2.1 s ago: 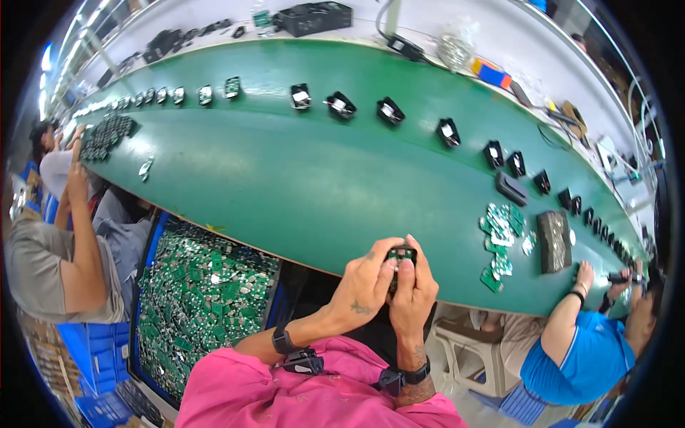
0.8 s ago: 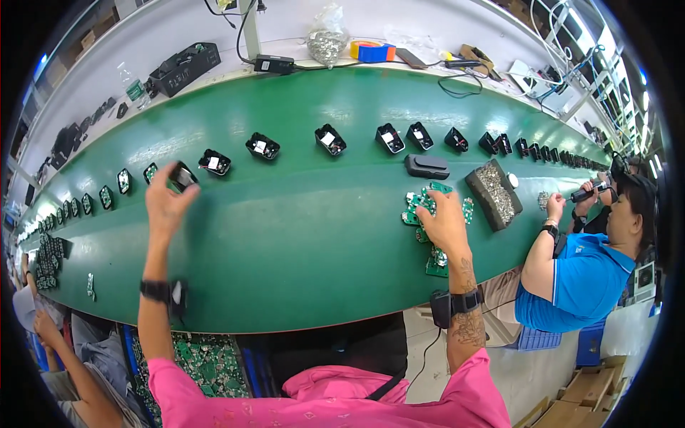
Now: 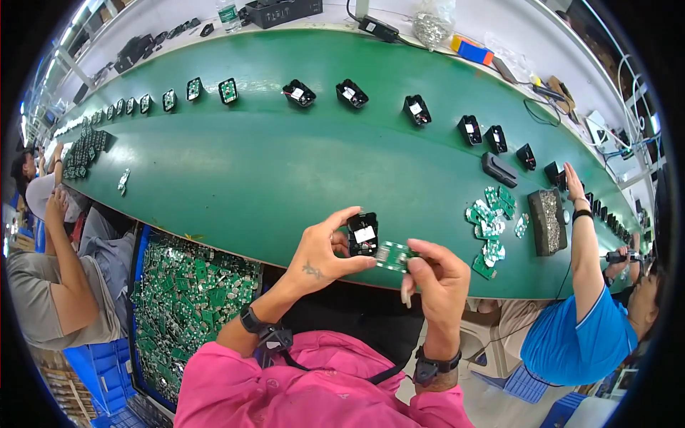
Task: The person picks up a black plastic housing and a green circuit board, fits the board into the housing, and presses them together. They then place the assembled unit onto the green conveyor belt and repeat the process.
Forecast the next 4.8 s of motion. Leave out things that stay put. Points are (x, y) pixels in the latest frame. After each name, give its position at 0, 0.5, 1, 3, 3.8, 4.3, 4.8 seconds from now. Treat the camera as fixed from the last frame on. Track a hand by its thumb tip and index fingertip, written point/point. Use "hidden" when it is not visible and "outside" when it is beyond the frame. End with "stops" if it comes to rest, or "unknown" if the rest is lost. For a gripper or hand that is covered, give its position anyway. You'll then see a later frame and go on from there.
black plastic housing: (363, 234) (366, 237) (370, 239) (397, 253) (403, 249) (412, 252) (428, 255)
green circuit board: (395, 256) (382, 259) hidden hidden (399, 261) (406, 267) (420, 273)
left hand: (370, 260)/(355, 209) (372, 269)/(361, 216) (377, 272)/(367, 218) (387, 276)/(420, 244) (390, 271)/(401, 231) (406, 274)/(411, 229) (408, 268)/(424, 237)
right hand: (413, 260)/(412, 243) (398, 260)/(399, 249) unknown

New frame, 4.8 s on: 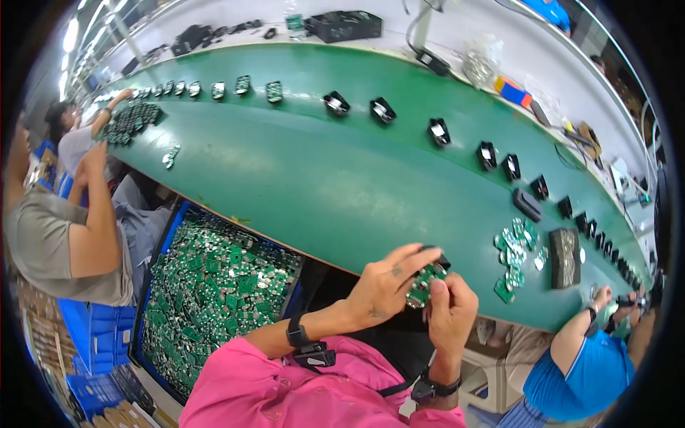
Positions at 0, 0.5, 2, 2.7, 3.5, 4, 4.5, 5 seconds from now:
black plastic housing: (433, 267) (428, 268) (414, 250) (379, 206) (322, 124) (300, 96) stops
green circuit board: (425, 285) (431, 275) (414, 250) (378, 202) (322, 123) (301, 95) stops
black plastic housing: (336, 104) (336, 104) (336, 104) (336, 104) (336, 104) (430, 222) (457, 255) (431, 251)
left hand: (414, 279)/(432, 249) (410, 280)/(426, 247) (403, 248)/(413, 237) (379, 220)/(387, 208) (313, 107)/(296, 82) (407, 246)/(420, 205) (433, 283)/(437, 238) (413, 275)/(416, 229)
right hand: (433, 281)/(433, 299) (435, 267)/(438, 280) (416, 254)/(424, 231) (393, 220)/(398, 203) (414, 250)/(415, 241) (413, 245)/(425, 234) (455, 272)/(456, 273) (527, 305)/(529, 296)

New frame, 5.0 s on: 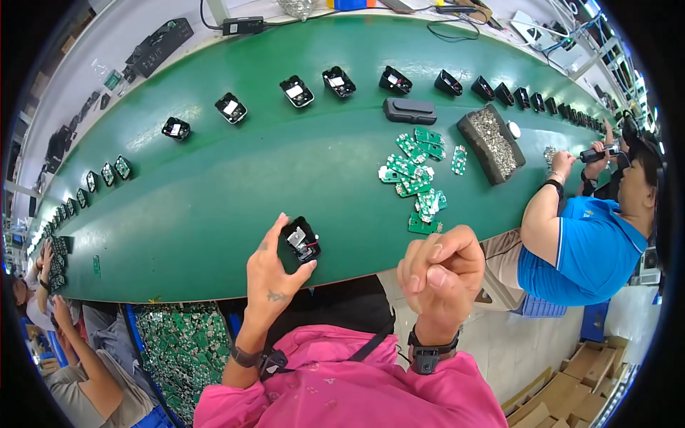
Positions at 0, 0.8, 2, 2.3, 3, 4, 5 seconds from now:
left hand: (310, 265)/(284, 218) (309, 263)/(288, 215) (309, 260)/(280, 209) (299, 270)/(270, 225) (351, 314)/(360, 297) (338, 317)/(347, 290) (318, 288)/(329, 275)
right hand: (435, 269)/(436, 253) (445, 313)/(451, 280) (457, 328)/(472, 304) (427, 333)/(461, 308) (397, 314)/(469, 250) (366, 306)/(390, 275) (404, 294)/(437, 243)

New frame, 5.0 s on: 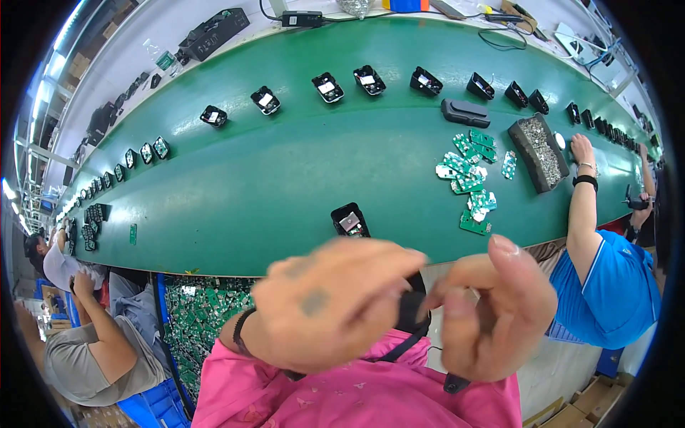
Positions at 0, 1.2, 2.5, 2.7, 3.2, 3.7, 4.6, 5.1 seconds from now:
black plastic housing: (350, 224) (355, 230) (361, 245) (360, 236) (342, 236) (334, 241) (339, 238) (340, 242)
green circuit board: hidden (453, 213) (364, 245) (357, 252) (349, 250) (346, 253) (354, 249) (351, 254)
left hand: (377, 272)/(395, 257) (376, 257)/(355, 209) (366, 258)/(364, 213) (362, 257)/(358, 211) (349, 262)/(337, 212) (342, 267)/(331, 215) (345, 265)/(333, 209) (347, 269)/(338, 208)
right hand: (467, 283)/(512, 224) (457, 189)/(456, 206) (381, 245)/(391, 244) (364, 255)/(365, 246) (360, 257)/(355, 246) (363, 260)/(363, 257) stops

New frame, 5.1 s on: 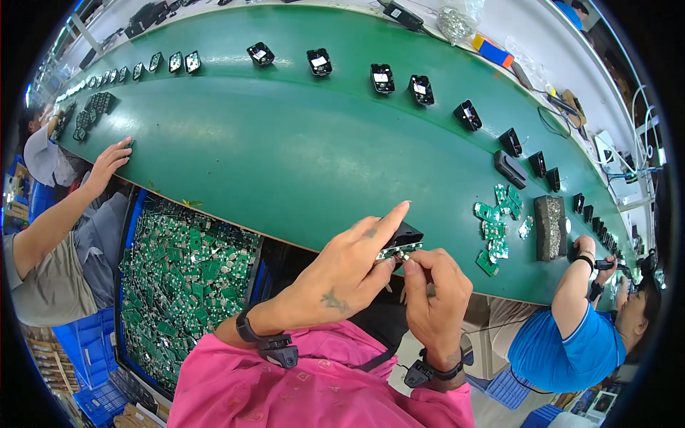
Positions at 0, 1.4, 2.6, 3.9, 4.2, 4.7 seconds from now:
black plastic housing: (402, 236) (401, 241) (403, 261) (412, 203) (374, 184) (313, 151)
green circuit board: (398, 250) (401, 256) (420, 266) (411, 207) (374, 185) (313, 150)
left hand: (388, 264)/(406, 201) (380, 267)/(403, 204) (391, 262)/(401, 227) (385, 217)/(395, 198) (364, 203)/(371, 188) (321, 173)/(324, 154)
right hand: (409, 262)/(410, 260) (402, 268)/(405, 268) (410, 252)/(407, 260) (399, 223)/(410, 225) (384, 200)/(385, 181) (340, 172)/(346, 150)

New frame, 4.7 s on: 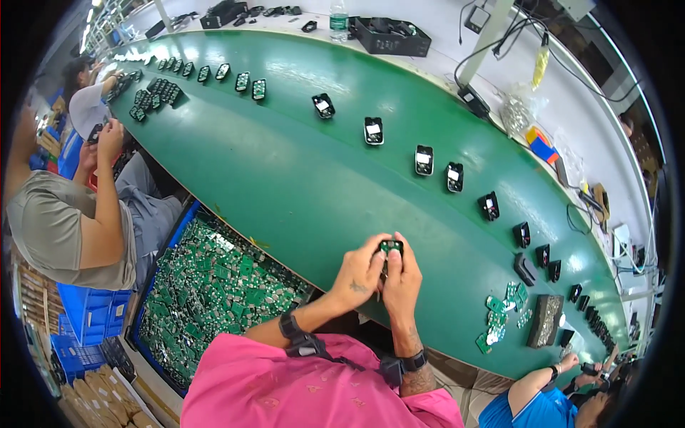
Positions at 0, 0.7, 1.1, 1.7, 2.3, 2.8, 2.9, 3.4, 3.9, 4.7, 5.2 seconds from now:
black plastic housing: (391, 254) (339, 150) (316, 109) stops
green circuit board: (391, 251) (336, 148) (313, 107) stops
black plastic housing: (323, 105) (323, 105) (389, 210) (437, 303) (441, 317) (443, 317) (443, 315) (438, 320) (438, 311) (435, 319) (437, 323)
green circuit board: hidden hidden (492, 306) (471, 303) (442, 311) (447, 313) (448, 315) (438, 305) (430, 312) stops
left hand: (381, 250)/(387, 233) (308, 112)/(298, 79) (375, 223)/(384, 186) (426, 325)/(433, 279) (427, 336)/(438, 290) (431, 329)/(438, 290) (429, 323)/(430, 296) (427, 317)/(423, 320) (428, 321)/(434, 289) (425, 322)/(438, 300) (428, 321)/(439, 301)
right hand: (396, 253)/(405, 233) (430, 297)/(432, 298) (487, 315)/(497, 303) (466, 306)/(465, 299) (449, 320)/(452, 311) (448, 322)/(445, 313) (451, 323)/(446, 316) (444, 320)/(448, 310) (435, 327)/(442, 311) (438, 322)/(444, 315) (438, 324)/(441, 321)

